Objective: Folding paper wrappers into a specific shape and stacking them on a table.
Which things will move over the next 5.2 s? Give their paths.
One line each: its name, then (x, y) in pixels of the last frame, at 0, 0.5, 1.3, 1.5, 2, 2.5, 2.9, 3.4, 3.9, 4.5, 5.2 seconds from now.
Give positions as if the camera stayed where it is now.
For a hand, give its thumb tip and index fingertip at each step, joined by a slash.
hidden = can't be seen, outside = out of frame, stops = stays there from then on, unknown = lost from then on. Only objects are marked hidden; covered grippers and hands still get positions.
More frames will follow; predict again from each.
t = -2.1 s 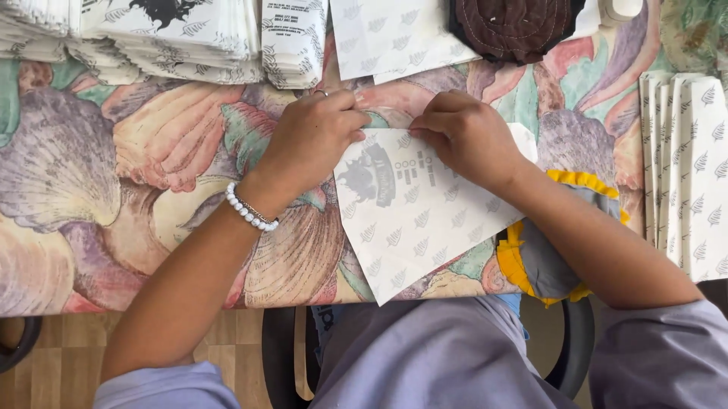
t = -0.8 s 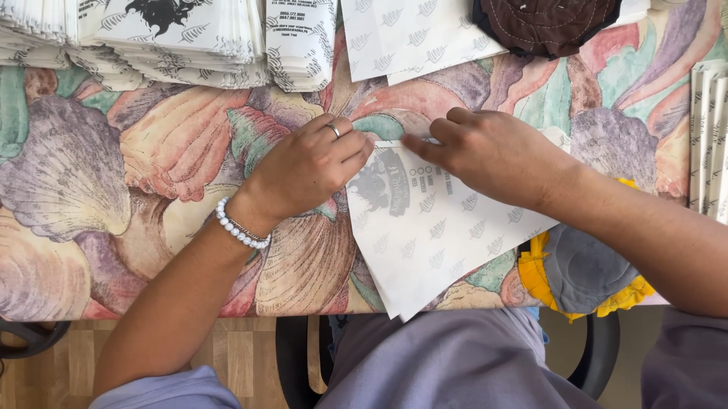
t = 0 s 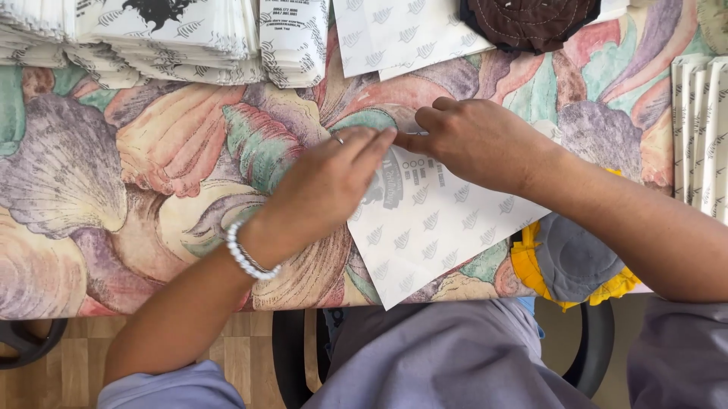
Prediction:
left hand: (367, 159)/(392, 140) (375, 171)/(389, 136) (376, 175)/(409, 136) (379, 172)/(412, 137) (389, 176)/(410, 132) (377, 167)/(425, 127) (422, 180)/(427, 131) (408, 182)/(403, 134) (414, 177)/(423, 133) (396, 171)/(394, 134) (390, 183)/(395, 143)
right hand: (436, 139)/(406, 143) (524, 120)/(466, 119) (518, 139)/(466, 129) (512, 143)/(450, 132) (510, 145)/(483, 131) (538, 138)/(517, 134) (544, 143)/(508, 121) (537, 147)/(517, 132) (505, 147)/(478, 155) (483, 151)/(460, 160) (487, 149)/(480, 153)

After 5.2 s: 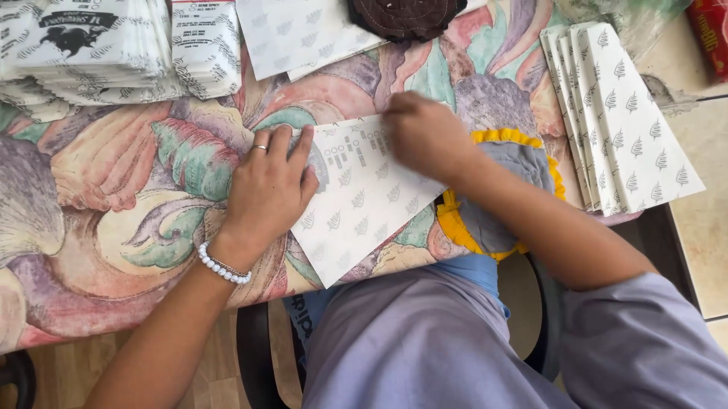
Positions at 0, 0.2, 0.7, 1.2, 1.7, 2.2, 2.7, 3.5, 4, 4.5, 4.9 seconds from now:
white leaf-print paper wrapper: (362, 187) (365, 186) (376, 157) (307, 101) (410, 151) (367, 137) (362, 133) (373, 155) stops
left hand: (310, 169)/(309, 133) (315, 156)/(308, 134) (355, 138)/(356, 115) (254, 150)/(258, 130) (181, 165)/(221, 116) (267, 140)/(267, 137) (266, 156)/(273, 147) (294, 208)/(296, 201) (290, 209)/(296, 203) (293, 204)/(294, 201) (284, 203)/(285, 214)
right hand: (397, 129)/(393, 135) (441, 119)/(435, 120) (465, 77)/(496, 21) (341, 122)/(350, 100) (400, 121)/(358, 94) (347, 104)/(313, 93) (342, 208)/(338, 205) (327, 208)/(323, 209) (326, 197)/(326, 196) (378, 183)/(373, 179) (402, 177)/(396, 174)

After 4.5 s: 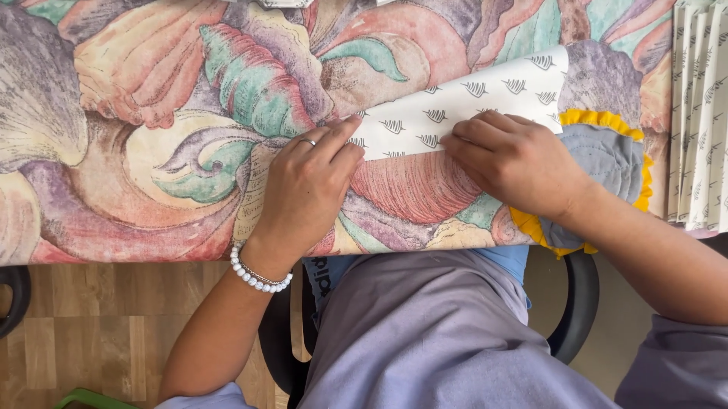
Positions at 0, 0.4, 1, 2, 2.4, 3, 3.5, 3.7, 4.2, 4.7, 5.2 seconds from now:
left hand: (358, 156)/(358, 153) (349, 153)/(349, 166) (348, 152)/(357, 151) (370, 149)/(375, 147) (358, 150)/(372, 158) (365, 150)/(378, 145) (359, 154)/(391, 129) (355, 154)/(392, 125) (373, 159)/(392, 130) (361, 158)/(391, 132) (378, 165)/(433, 136)
right hand: (459, 148)/(452, 143) (485, 146)/(477, 141) (435, 145)/(435, 152) (475, 148)/(473, 148) (505, 142)/(494, 139) (536, 139)/(520, 133) (525, 141)/(520, 136) (521, 141)/(523, 140) (406, 129)/(394, 108) (484, 83)/(463, 76) (502, 121)/(501, 112)

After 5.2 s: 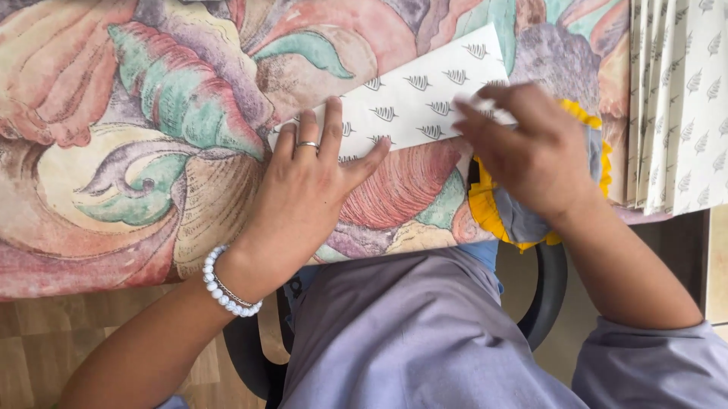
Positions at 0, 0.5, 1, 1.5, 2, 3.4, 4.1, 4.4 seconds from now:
white leaf-print paper wrapper: (404, 105) (414, 101) (409, 99) (407, 99) (410, 98) (423, 83) (579, 137) (552, 137)
stack of folded leaf-print wrappers: (680, 105) (680, 105) (680, 105) (680, 105) (680, 105) (671, 101) (668, 109) (652, 108)
left hand: (331, 169)/(388, 136) (310, 169)/(356, 137) (300, 176)/(371, 140) (307, 171)/(365, 127) (314, 177)/(358, 149) (334, 105)/(332, 86) (548, 70)/(577, 48) (524, 52)/(534, 10)
right hand: (459, 116)/(457, 107) (498, 128)/(477, 123) (464, 128)/(454, 115) (389, 139)/(375, 103) (447, 140)/(437, 136) outside (665, 92)/(708, 92) (652, 90)/(688, 63)

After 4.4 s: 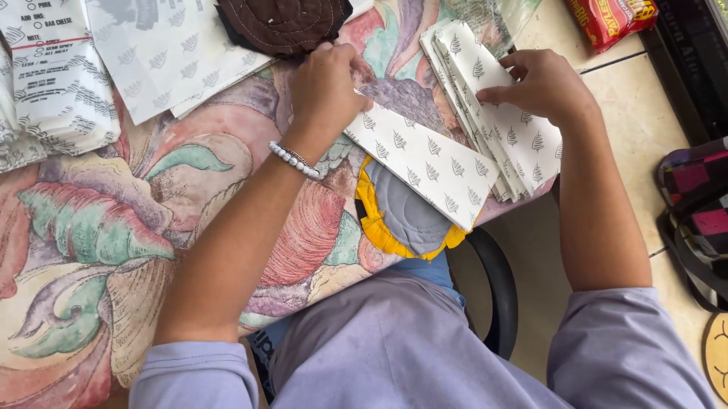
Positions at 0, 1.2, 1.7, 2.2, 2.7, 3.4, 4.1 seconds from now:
stack of folded leaf-print wrappers: (496, 111) (417, 85) (458, 72) (369, 55) (319, 125) (333, 104) (322, 104)
left hand: (371, 103)/(361, 74) outside (481, 65)/(432, 18) (401, 54)/(382, 57) (287, 165)/(273, 125) (292, 145)/(291, 137) (292, 140)/(291, 137)
right hand: (479, 102)/(502, 73) (473, 29)/outside (463, 77)/(490, 22) (408, 53)/outside (340, 93)/(300, 94) (336, 141)/(332, 135) (328, 140)/(327, 135)

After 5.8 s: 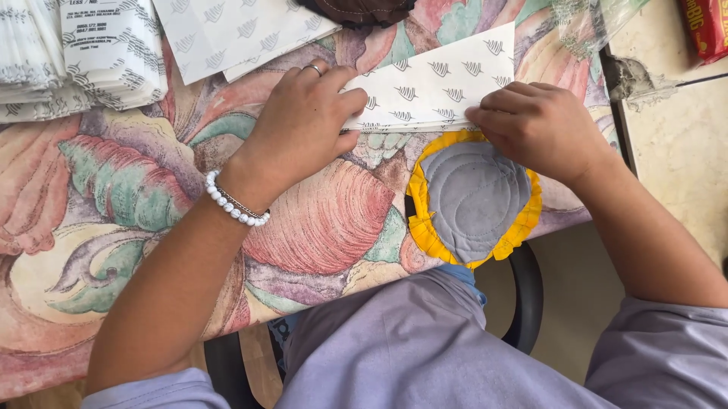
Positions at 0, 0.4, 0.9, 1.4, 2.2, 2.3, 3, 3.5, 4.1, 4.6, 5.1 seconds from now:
stack of folded leaf-print wrappers: (423, 89) (421, 94) (429, 100) (452, 14) (429, 37) (425, 37) (391, 94) (387, 90) stops
left hand: (352, 130)/(347, 114) (356, 141)/(340, 111) (352, 139)/(389, 46) (524, 14)/outside (453, 45)/(401, 62) (442, 42)/(401, 73) (351, 146)/(342, 124) (348, 120)/(341, 129) (341, 151)/(363, 125) (322, 151)/(369, 123) (338, 142)/(333, 82)
right hand: (476, 120)/(473, 118) (463, 140)/(468, 120) (420, 78)/(399, 52) outside (454, 35)/(436, 3) (444, 33)/(437, 17) (404, 60)/(415, 68) (406, 122)/(383, 123) (439, 135)/(435, 132) (446, 137)/(402, 121) (416, 121)/(398, 59)

